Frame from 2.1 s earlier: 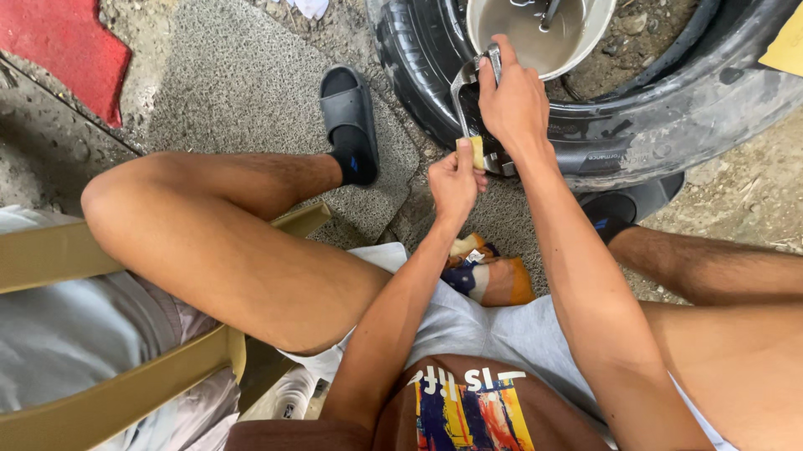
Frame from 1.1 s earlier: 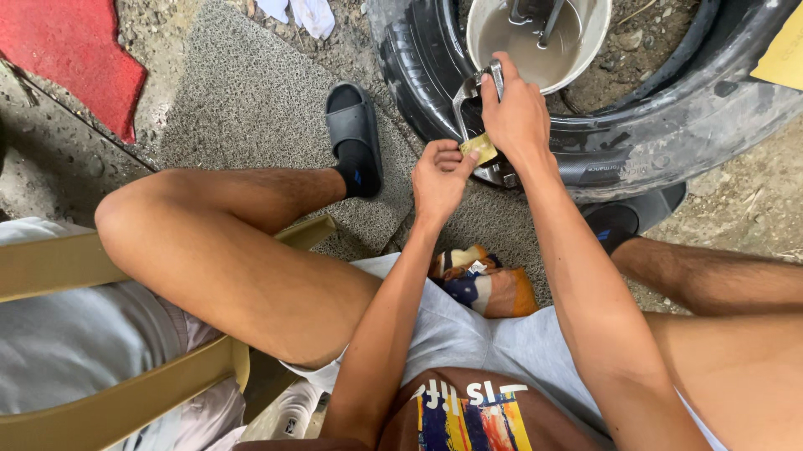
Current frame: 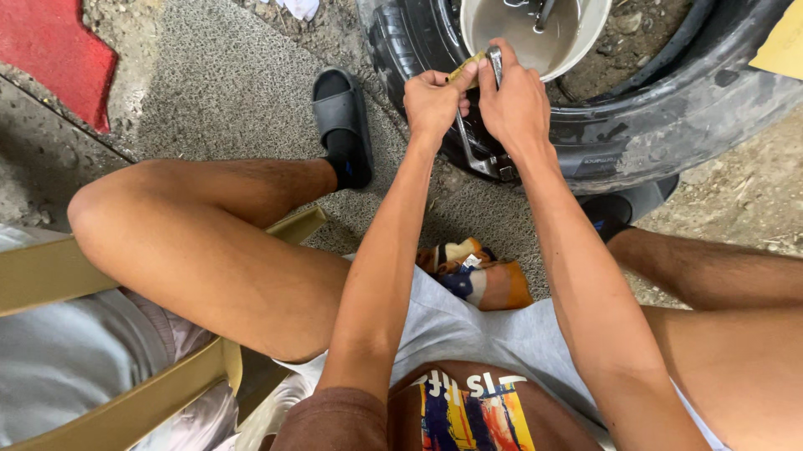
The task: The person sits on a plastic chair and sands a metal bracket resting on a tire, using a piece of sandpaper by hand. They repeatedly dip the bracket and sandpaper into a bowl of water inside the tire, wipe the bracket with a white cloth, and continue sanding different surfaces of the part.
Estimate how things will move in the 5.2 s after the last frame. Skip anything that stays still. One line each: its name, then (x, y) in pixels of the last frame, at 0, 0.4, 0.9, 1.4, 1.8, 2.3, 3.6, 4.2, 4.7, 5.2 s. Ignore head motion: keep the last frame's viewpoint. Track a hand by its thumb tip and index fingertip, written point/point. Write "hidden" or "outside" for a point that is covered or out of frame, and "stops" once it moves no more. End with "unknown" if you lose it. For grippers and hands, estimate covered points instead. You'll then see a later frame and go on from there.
silver metal bracket: (477, 115) (473, 115) (464, 133) (477, 131) (477, 128) (487, 131) (480, 136) (481, 134) (481, 138) (483, 128)
small folded yellow sandpaper piece: (464, 69) (456, 85) (410, 119) (426, 135) (434, 129) (434, 130) (428, 123) (409, 134) (430, 133) (415, 127)
left hand: (467, 66)/(457, 86) (445, 87)/(446, 81) (415, 115)/(410, 115) (440, 132)/(435, 130) (446, 120)/(448, 128) (442, 118)/(443, 133) (434, 115)/(438, 129) (405, 125)/(409, 117) (438, 123)/(436, 134) (415, 121)/(417, 124)
right hand: (484, 62)/(495, 42) (478, 57)/(488, 39) (444, 105)/(444, 80) (433, 92)/(455, 78) (435, 86)/(463, 81) (456, 69)/(479, 104) (450, 93)/(467, 121) (451, 95)/(460, 106) (445, 102)/(455, 115) (454, 88)/(463, 102)

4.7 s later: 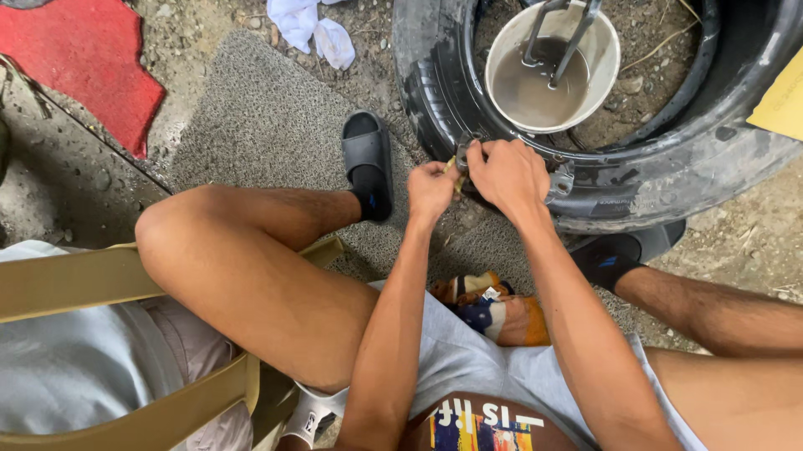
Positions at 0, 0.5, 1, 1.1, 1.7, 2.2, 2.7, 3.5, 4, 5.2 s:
small folded yellow sandpaper piece: (453, 170) (439, 165) (446, 141) (448, 142) (454, 142) (462, 146) hidden hidden hidden (493, 57)
left hand: (461, 162)/(458, 172) (440, 159)/(441, 162) (459, 147)/(452, 135) (460, 150)/(453, 144) (459, 149)/(446, 146) (459, 145)/(457, 139) (455, 144)/(460, 142) (455, 146)/(460, 135) (518, 76)/(510, 72) (491, 62)/(491, 47)
right hand: (474, 142)/(481, 154) (483, 131)/(488, 144) (485, 122)/(495, 142) (485, 121)/(495, 143) (485, 120)/(498, 142) (484, 119)/(498, 141) (481, 122)/(497, 144) (481, 126)/(494, 145) (473, 137)/(486, 165) (483, 112)/(493, 144)

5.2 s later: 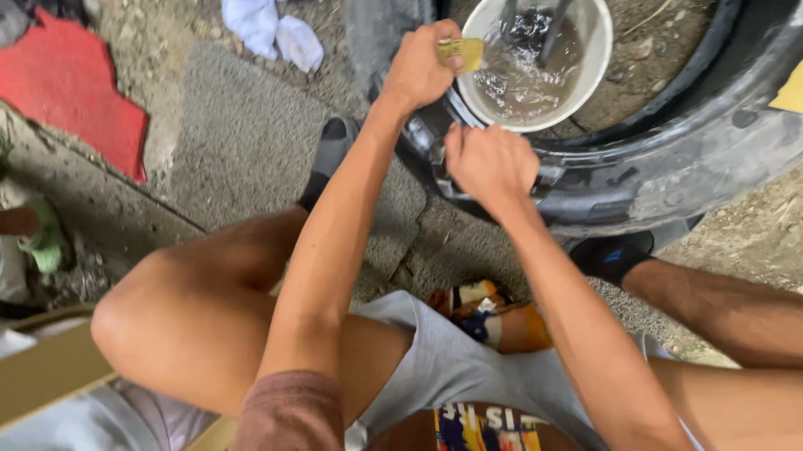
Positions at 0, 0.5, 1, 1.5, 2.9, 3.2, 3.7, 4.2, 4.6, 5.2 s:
small folded yellow sandpaper piece: (462, 53) (422, 145) (434, 163) hidden (436, 161) hidden hidden hidden hidden (437, 155)
left hand: (460, 59)/(458, 40) (427, 148)/(428, 147) (429, 166)/(429, 160) (452, 154)/(427, 141) (439, 160)/(430, 151) (444, 153)/(428, 143) (439, 153)/(430, 136) (446, 152)/(428, 138) (451, 155)/(435, 153) (439, 155)/(420, 153)
right hand: (453, 125)/(471, 153) (458, 115)/(476, 138) (459, 120)/(480, 144) (458, 119)/(480, 137) (457, 127)/(478, 143) (457, 126)/(480, 143) (457, 126)/(477, 142) stops

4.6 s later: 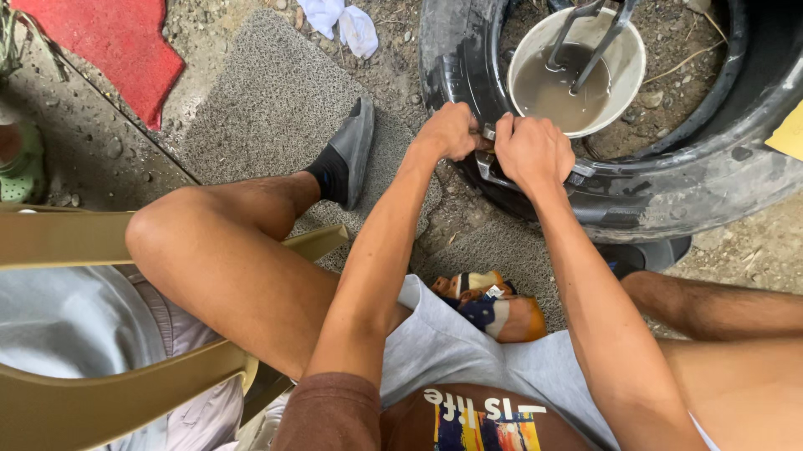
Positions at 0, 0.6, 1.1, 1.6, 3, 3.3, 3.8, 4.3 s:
small folded yellow sandpaper piece: hidden (476, 143) hidden hidden (450, 119) (495, 84) (532, 105) (605, 90)
left hand: (489, 145)/(472, 143) (478, 143)/(460, 139) (479, 145)/(471, 131) (481, 142)/(463, 151) (434, 114)/(445, 105) (480, 91)/(487, 82) (456, 96)/(466, 101) (531, 136)/(511, 113)
right hand: (506, 113)/(516, 137) (505, 114)/(515, 139) (506, 114)/(516, 139) (505, 113)/(517, 136) (510, 113)/(513, 128) (524, 87)/(519, 108) (543, 98)/(526, 107) (597, 78)/(588, 80)

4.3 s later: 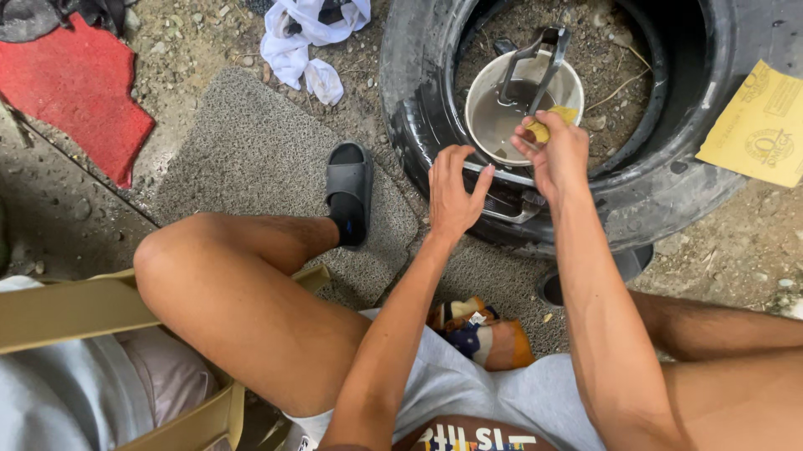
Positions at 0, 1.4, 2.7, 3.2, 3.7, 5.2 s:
small folded yellow sandpaper piece: (552, 121) (461, 131) (467, 141) (565, 133) (542, 138) (539, 140)
left hand: (492, 168)/(471, 148) (452, 169)/(449, 148) (452, 168)/(454, 150) (468, 169)/(457, 135) (471, 179)/(455, 135) (462, 200)/(446, 156)
right hand: (544, 112)/(537, 114) (442, 128)/(446, 147) (451, 139)/(458, 158) (557, 125)/(551, 136) (533, 143)/(524, 152) (529, 139)/(519, 149)

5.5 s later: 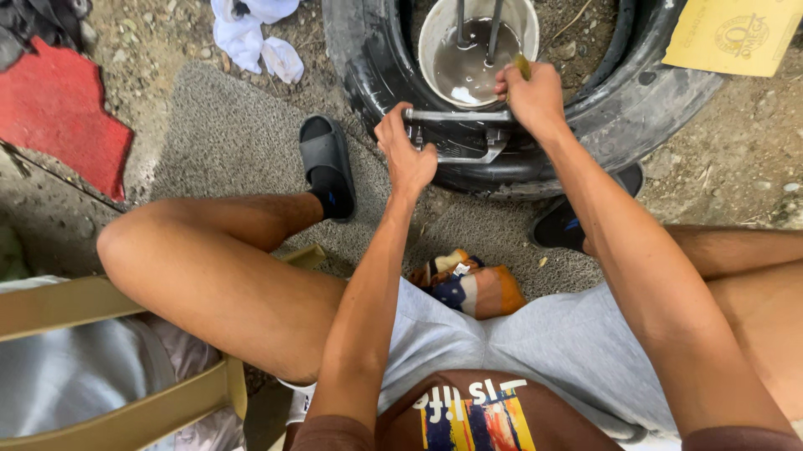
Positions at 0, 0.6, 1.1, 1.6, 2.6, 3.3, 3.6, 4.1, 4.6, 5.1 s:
silver metal bracket: (459, 135) (432, 84) (450, 92) (421, 91) (421, 88) (414, 110) (429, 119) (434, 111) (439, 101) (441, 95)
small folded yellow sandpaper piece: (522, 68) (491, 70) (494, 86) (499, 84) (501, 85) (498, 88) (488, 100) (466, 118) hidden hidden
left hand: (426, 148)/(409, 106) (411, 99)/(438, 59) (453, 75)/(451, 60) (409, 60)/(413, 48) (438, 96)/(421, 45) (422, 112)/(405, 65) (415, 132)/(435, 102) (443, 69)/(427, 52) (451, 75)/(438, 64) (453, 75)/(439, 56)
right hand: (507, 63)/(497, 79) (473, 72)/(468, 82) (486, 85)/(481, 96) (489, 83)/(484, 101) (490, 84)/(484, 97) (487, 89)/(490, 87) (476, 93)/(483, 92) (449, 113)/(459, 109) (452, 106)/(466, 101) (450, 99)/(458, 80)

